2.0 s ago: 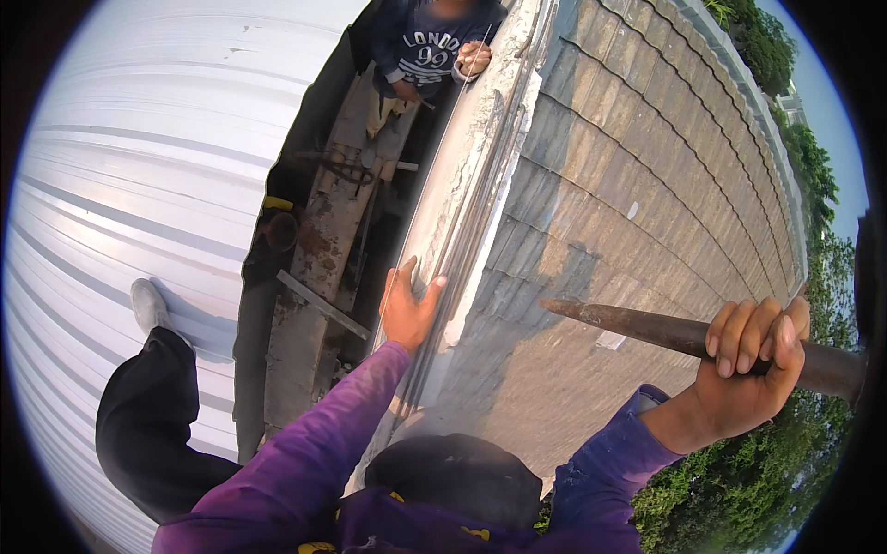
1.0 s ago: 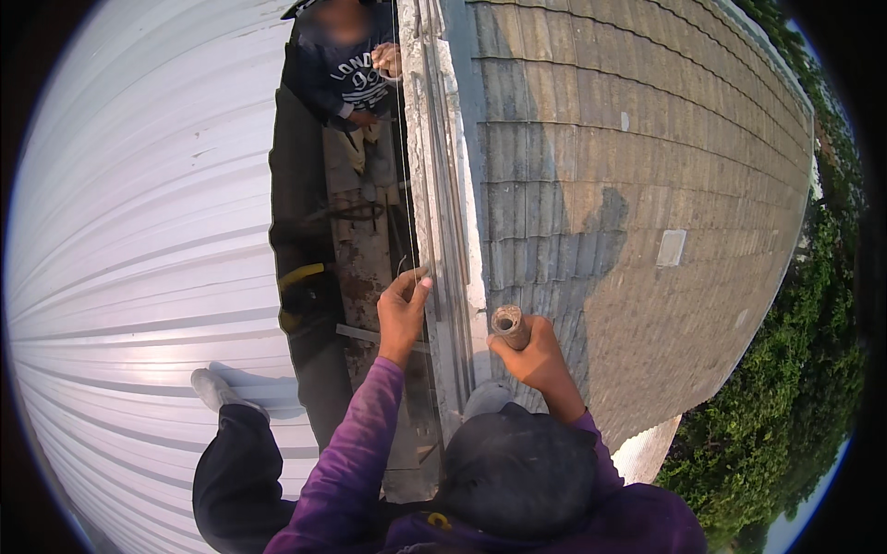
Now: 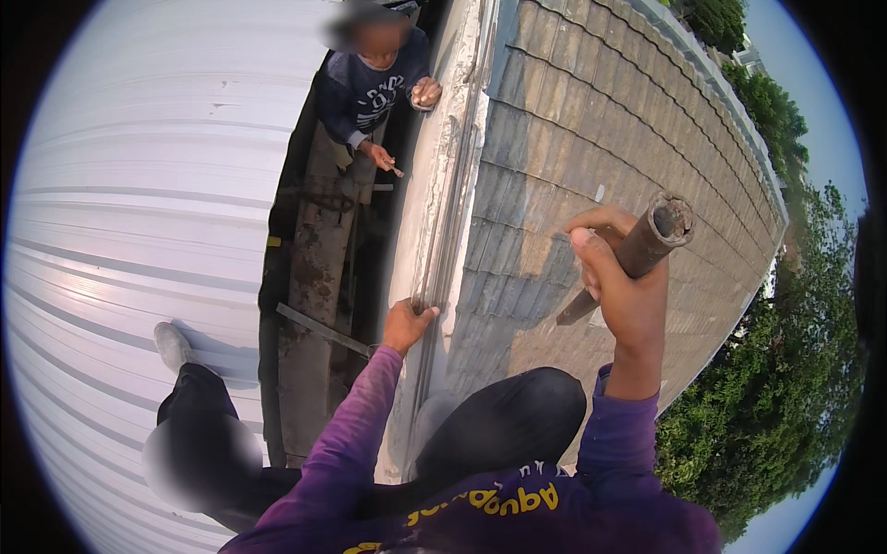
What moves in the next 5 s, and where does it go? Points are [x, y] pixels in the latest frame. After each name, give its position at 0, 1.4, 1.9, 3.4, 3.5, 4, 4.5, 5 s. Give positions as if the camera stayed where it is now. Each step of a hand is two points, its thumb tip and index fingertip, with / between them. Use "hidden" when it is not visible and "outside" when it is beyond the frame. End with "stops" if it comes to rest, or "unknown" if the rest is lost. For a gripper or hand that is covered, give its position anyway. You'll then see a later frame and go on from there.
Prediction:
rusty metal pipe chisel: [610, 273] [551, 219] [560, 226] [556, 226] [554, 225] [551, 221] [551, 224] [544, 219]
right hand: [575, 230]/[570, 229] [540, 166]/[535, 169] [550, 172]/[542, 176] [540, 174]/[536, 176] [539, 173]/[535, 174] [536, 170]/[533, 171] [538, 171]/[534, 178] [528, 169]/[524, 170]

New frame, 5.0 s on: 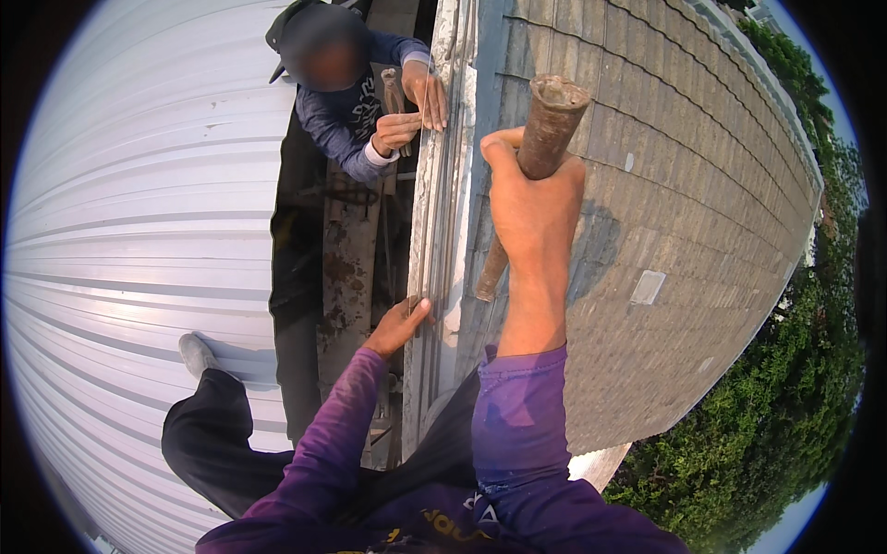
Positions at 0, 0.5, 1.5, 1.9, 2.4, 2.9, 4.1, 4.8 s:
rusty metal pipe chisel: [521, 202] [545, 206] [524, 278] [482, 364] [516, 300] [515, 287] [482, 314] [484, 313]
left hand: [428, 299]/[430, 308] [408, 288]/[425, 304] [374, 280]/[407, 303] [478, 277]/[503, 308] [526, 266]/[523, 276] [451, 292]/[461, 298] [439, 258]/[431, 220] [445, 242]/[441, 233]
right hand: [492, 145]/[490, 147] [519, 148]/[514, 155] [489, 216]/[482, 206] [437, 360]/[448, 347] [526, 340]/[538, 301] [496, 343]/[507, 322] [467, 359]/[479, 341] [469, 356]/[478, 342]

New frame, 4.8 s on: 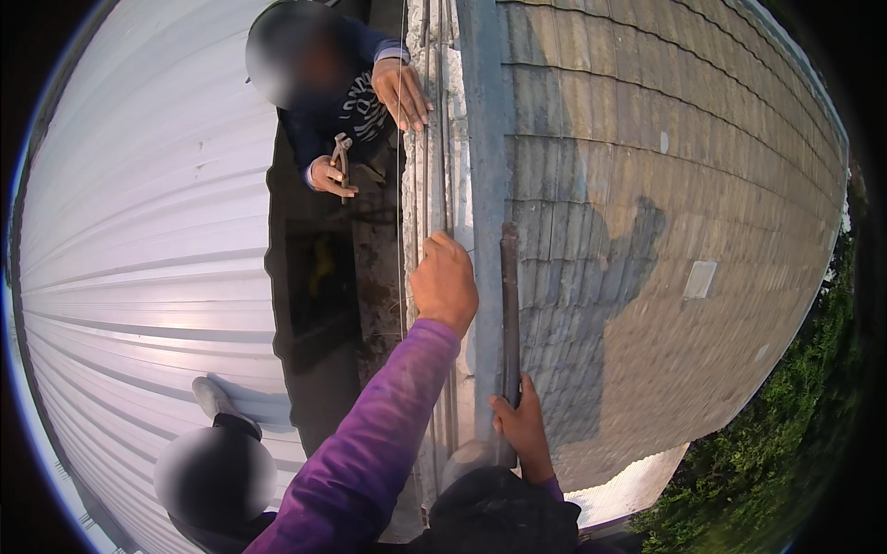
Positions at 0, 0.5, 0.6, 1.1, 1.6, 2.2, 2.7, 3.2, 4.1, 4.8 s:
rusty metal pipe chisel: [510, 343] [511, 351] [512, 351] [512, 346] [512, 347] [532, 332] [574, 313] [547, 345] [535, 400] [550, 389]
left hand: [449, 265]/[443, 254] [458, 265]/[443, 250] [457, 266]/[444, 252] [456, 256]/[441, 248] [455, 261]/[439, 248] [483, 315]/[520, 341] [484, 324]/[509, 346] [511, 353]/[514, 353] [400, 290]/[392, 273] [407, 295]/[401, 275]
right hand: [492, 397]/[505, 378] [493, 400]/[506, 381] [494, 400]/[506, 382] [493, 394]/[505, 378] [494, 395]/[508, 377] [510, 387]/[524, 367] [526, 380]/[538, 370] [510, 392]/[509, 381] [514, 413]/[517, 418] [535, 391]/[538, 395]

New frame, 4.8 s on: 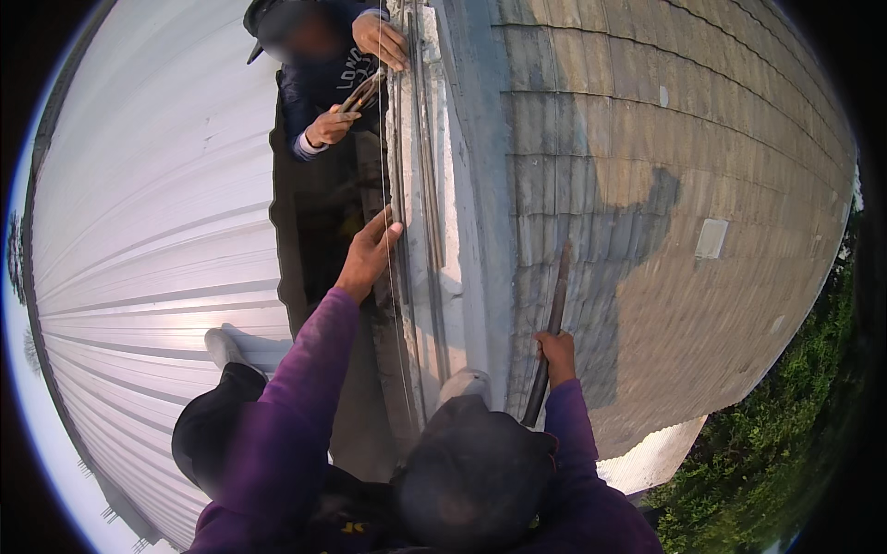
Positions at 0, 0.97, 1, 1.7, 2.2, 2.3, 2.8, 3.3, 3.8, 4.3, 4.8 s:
rusty metal pipe chisel: [553, 332] [500, 239] [504, 234] [543, 268] [537, 271] [528, 270] [520, 297] [529, 313] [517, 349] [514, 367] [520, 343]
short piece of tie wire: hidden [346, 257] [323, 253] [238, 321] [245, 300] [246, 295] [255, 270] [249, 270] [375, 218] [457, 231] hidden
left hand: [398, 222]/[396, 209] [362, 284]/[375, 288] [333, 276]/[347, 280] [239, 317]/[242, 312] [405, 249]/[412, 250] [438, 252]/[441, 254] [262, 280]/[272, 278] [257, 280]/[266, 278] [390, 242]/[395, 248] [448, 210]/[452, 217] [394, 219]/[405, 216]
right hand: [537, 334]/[540, 338] [466, 316]/[477, 304] [470, 313]/[481, 301] [516, 296]/[521, 304] [509, 293]/[520, 295] [504, 285]/[519, 286] [506, 325]/[518, 324] [517, 330]/[525, 329] [501, 357]/[512, 359] [499, 366]/[512, 369] [505, 338]/[515, 342]

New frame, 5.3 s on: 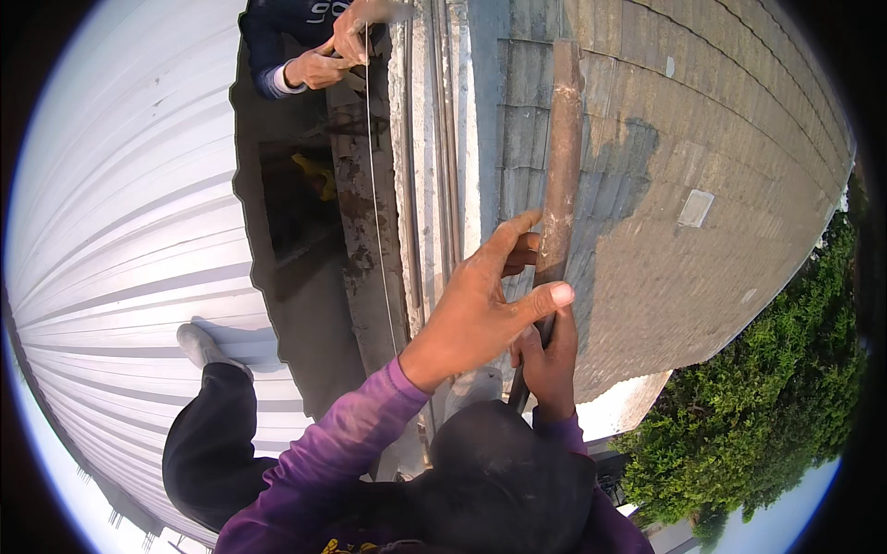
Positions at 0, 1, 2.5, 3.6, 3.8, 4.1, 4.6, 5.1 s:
rusty metal pipe chisel: [556, 242] [339, 288] [395, 206] [394, 210] [396, 207] [396, 207] [399, 208] [408, 213]
left hand: [562, 280]/[536, 230] [338, 231]/[338, 253] [416, 191]/[396, 193] [415, 201]/[391, 200] [414, 201]/[393, 198] [414, 201]/[397, 195] [431, 198]/[401, 191] [438, 199]/[405, 198]
right hand: [518, 318]/[529, 301] [479, 174]/[487, 179] [479, 173]/[476, 187] [475, 179]/[485, 182] [476, 181]/[483, 185] [479, 180]/[486, 185] [490, 184]/[489, 196] [497, 184]/[490, 200]

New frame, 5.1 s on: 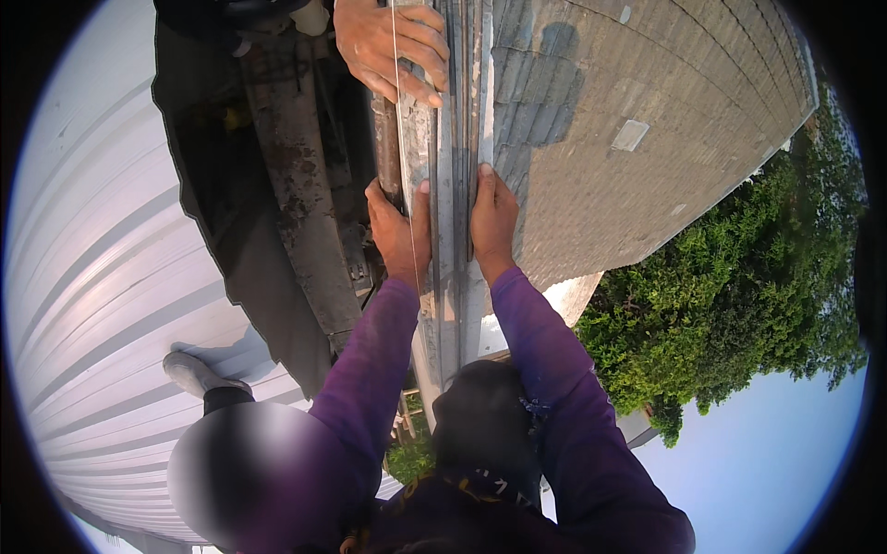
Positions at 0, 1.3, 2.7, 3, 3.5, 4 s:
rusty metal pipe chisel: [394, 198] [381, 171] [376, 171] [374, 168] [380, 171] [384, 172]
left hand: [427, 184]/[384, 180] [404, 156]/[371, 159] [403, 156]/[368, 161] [402, 157]/[365, 161] [405, 159]/[374, 165] [409, 156]/[373, 164]
right hand: [486, 165]/[471, 173] [439, 132]/[462, 119] [435, 123]/[451, 128] [436, 122]/[450, 127] [441, 124]/[455, 128] [443, 126]/[461, 116]

